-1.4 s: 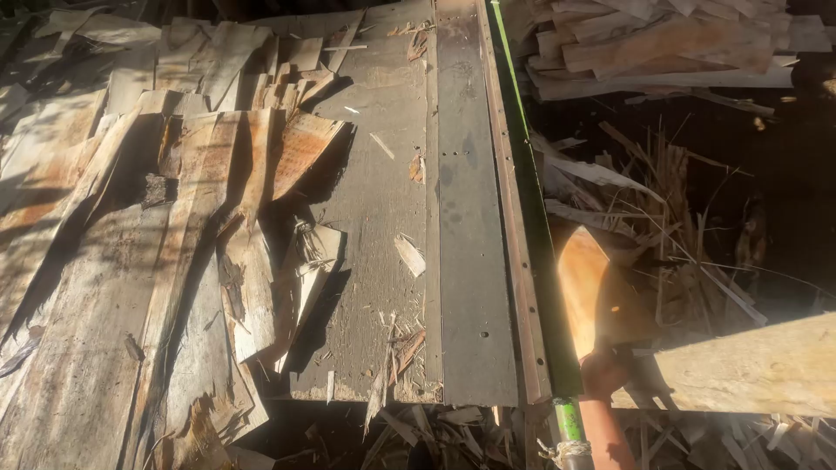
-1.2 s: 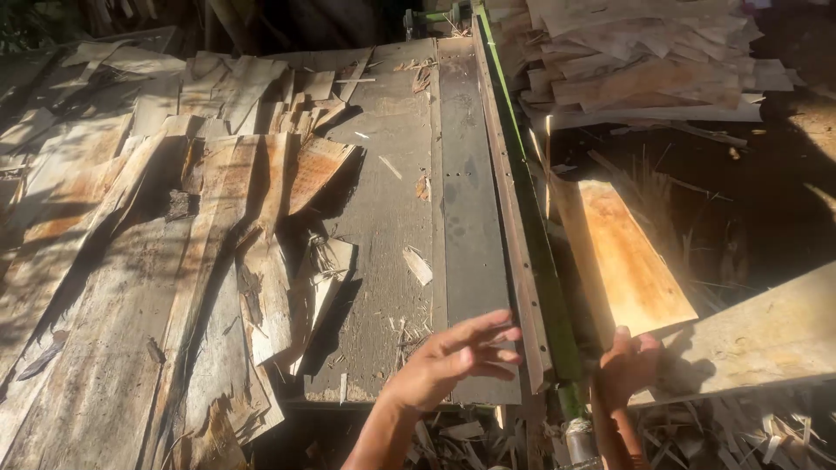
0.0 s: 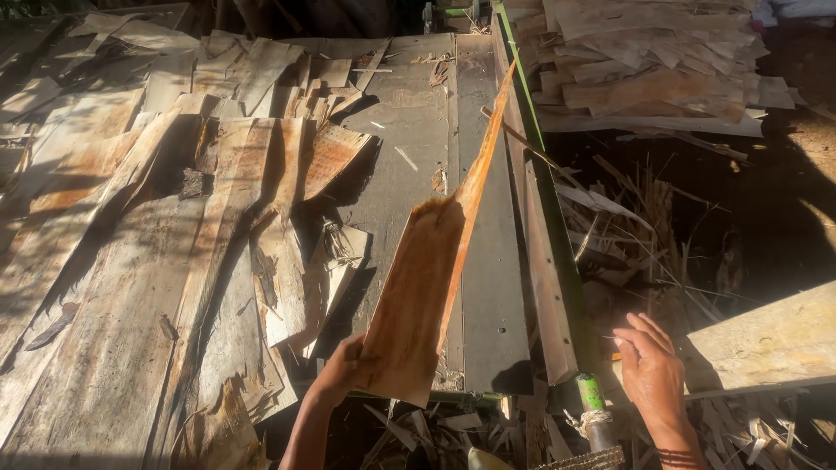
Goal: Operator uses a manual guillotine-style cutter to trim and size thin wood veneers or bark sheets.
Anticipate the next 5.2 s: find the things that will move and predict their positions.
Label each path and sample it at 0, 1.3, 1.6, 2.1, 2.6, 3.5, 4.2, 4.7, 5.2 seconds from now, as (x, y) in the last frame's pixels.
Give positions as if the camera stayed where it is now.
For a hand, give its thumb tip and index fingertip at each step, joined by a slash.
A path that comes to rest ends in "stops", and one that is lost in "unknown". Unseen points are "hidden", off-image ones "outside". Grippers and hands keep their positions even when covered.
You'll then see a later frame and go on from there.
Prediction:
small orange veneer piece: (415, 298) (460, 299) (468, 305) (476, 280) (468, 286) (522, 322) (540, 299) (515, 316) (472, 426)
green cutter blade lever: (542, 235) (571, 268) (572, 277) (558, 274) (546, 279) (592, 281) (598, 294) (600, 289) (620, 297)
left hand: (382, 360)/(389, 338) (388, 295)/(382, 271) (394, 295)/(380, 290) (405, 261)/(401, 242) (405, 269)/(407, 257) (490, 372)/(491, 364) (518, 351)/(520, 341) (476, 361)/(466, 326) (416, 406)/(431, 400)
right hand: (621, 339)/(621, 330) outside/(657, 457) outside outside outside/(591, 466) outside outside outside (527, 435)/(543, 404)

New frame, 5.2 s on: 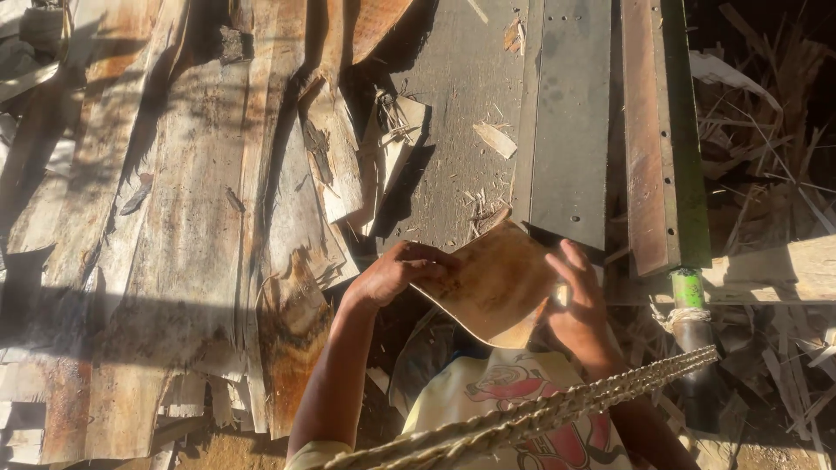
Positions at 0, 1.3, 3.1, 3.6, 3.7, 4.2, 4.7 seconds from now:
small orange veneer piece: (494, 283) (553, 234) (63, 287) hidden hidden hidden hidden
large notched veneer sheet: (209, 183) (209, 183) (209, 183) (209, 183) (209, 183) (209, 183) (191, 213)
left hand: (439, 264)/(454, 260) (528, 280)/(524, 265) (137, 333)/(124, 317) (210, 336)/(168, 347) (211, 355)/(168, 377) (196, 380)/(180, 403) (195, 378)/(198, 375)
right hand: (548, 293)/(568, 263) (666, 323)/(648, 312) unknown

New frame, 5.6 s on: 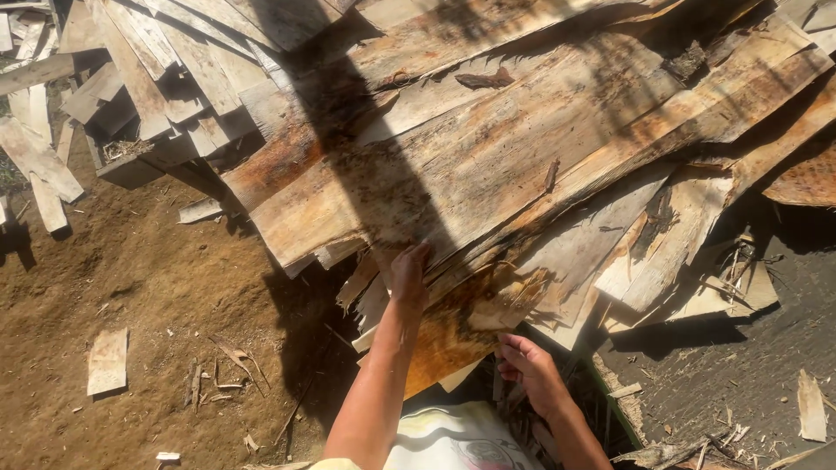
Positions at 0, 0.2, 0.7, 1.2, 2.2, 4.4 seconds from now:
large notched veneer sheet: (542, 144) (534, 134) (531, 119) (638, 188) (787, 220) (698, 388)
long narrow pale veneer strip: (444, 39) (444, 39) (444, 39) (444, 39) (444, 39) outside
left hand: (426, 244)/(428, 242) (423, 242)/(422, 238) (406, 237)/(410, 234) (450, 243)/(474, 247) (676, 329)/(718, 293) outside
right hand: (507, 347)/(501, 338) (478, 273)/(473, 263) (464, 214)/(473, 224) (575, 308)/(581, 289) (623, 378)/(626, 352) outside

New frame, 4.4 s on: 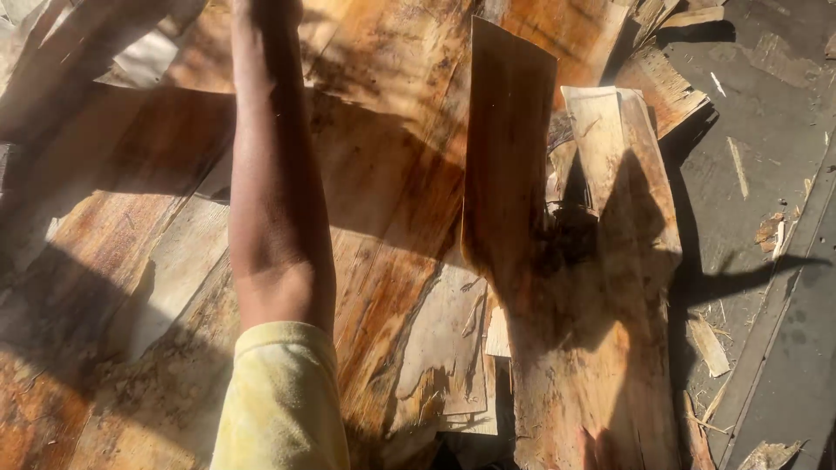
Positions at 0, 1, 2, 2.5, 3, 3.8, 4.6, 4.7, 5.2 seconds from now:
large notched veneer sheet: (594, 320) (603, 379) outside (800, 458) (652, 413) (775, 341) (775, 341) (775, 341) (605, 294)
ragged bark scrap: (568, 235) (568, 235) (568, 235) (568, 235) (568, 235) (568, 235) outside outside hidden
long narrow pale veneer strip: (78, 52) hidden (211, 23) stops
left hand: outside (566, 461)/(552, 444) (712, 447)/(717, 426) (624, 374)/(621, 363) (526, 361)/(525, 342) (701, 385)/(700, 336) outside outside (498, 431)/(456, 413)
right hand: (571, 465)/(574, 446) outside outside outside/(592, 445) (666, 461)/(705, 445) outside outside outside outside/(660, 460)

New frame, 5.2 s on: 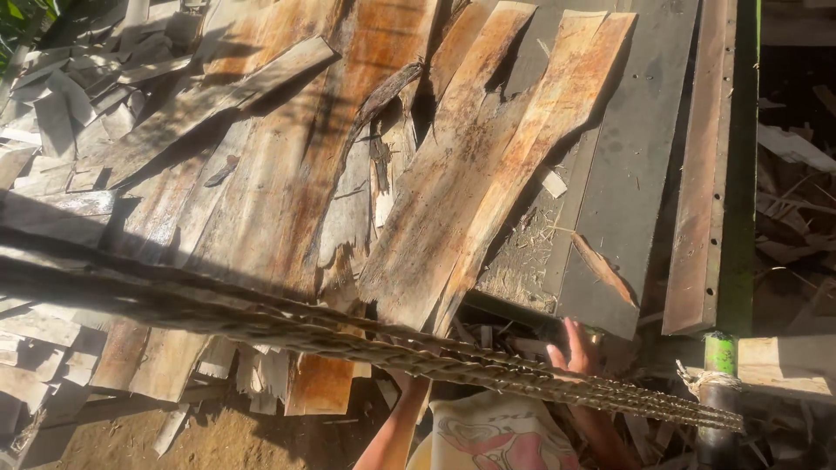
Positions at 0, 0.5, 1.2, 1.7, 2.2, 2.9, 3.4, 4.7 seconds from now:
green cutter blade lever: (718, 176) (718, 176) (718, 176) (718, 176) (718, 176) (718, 176) (718, 176) (623, 185)
large notched veneer sheet: (464, 189) (439, 199) (493, 189) (469, 192) (519, 207) (531, 208) (534, 204) (540, 185)
left hand: (422, 323)/(385, 314) (402, 344)/(400, 346) (412, 288)/(438, 298) (435, 291)/(459, 304) (483, 305)/(491, 282) (480, 297)/(480, 290) (494, 308)/(495, 306) (504, 258)/(503, 250)
right hand: (549, 343)/(567, 317) (449, 336)/(456, 322) (521, 342)/(523, 338) unknown

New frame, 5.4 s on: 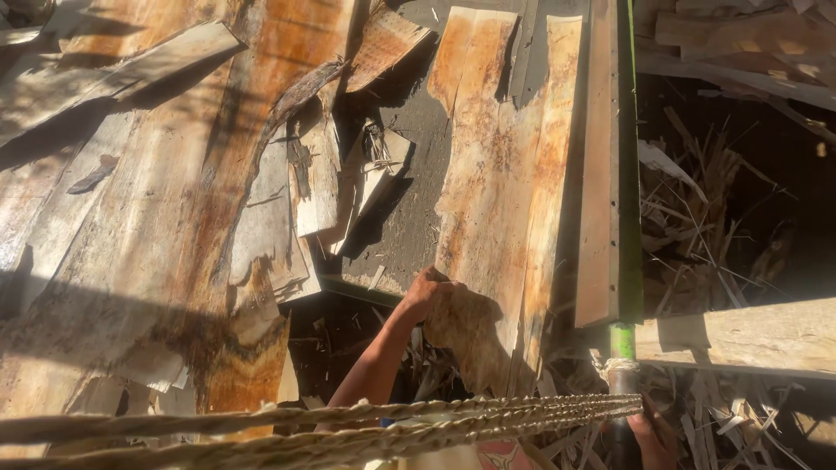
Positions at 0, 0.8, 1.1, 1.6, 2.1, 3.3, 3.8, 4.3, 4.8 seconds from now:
green cutter blade lever: (609, 170) (648, 172) stops
large notched veneer sheet: (499, 202) (528, 206) (528, 214) (477, 185) (434, 186) (473, 187) (477, 186) (487, 177) (478, 91)
left hand: (454, 287)/(455, 291) (487, 306)/(476, 310) (492, 302)/(485, 298) (420, 239)/(423, 212) (363, 255)/(364, 241) (448, 229)/(441, 212) (483, 255)/(477, 259) (451, 174)/(475, 184) (458, 121)/(461, 111)
right hand: (621, 409)/(605, 393) (579, 377)/(565, 385) (569, 366)/(568, 359) (582, 362)/(583, 350) (600, 357)/(593, 350) (506, 387)/(520, 358) (537, 404)/(541, 399) (597, 390)/(599, 391) (625, 348)/(630, 335)

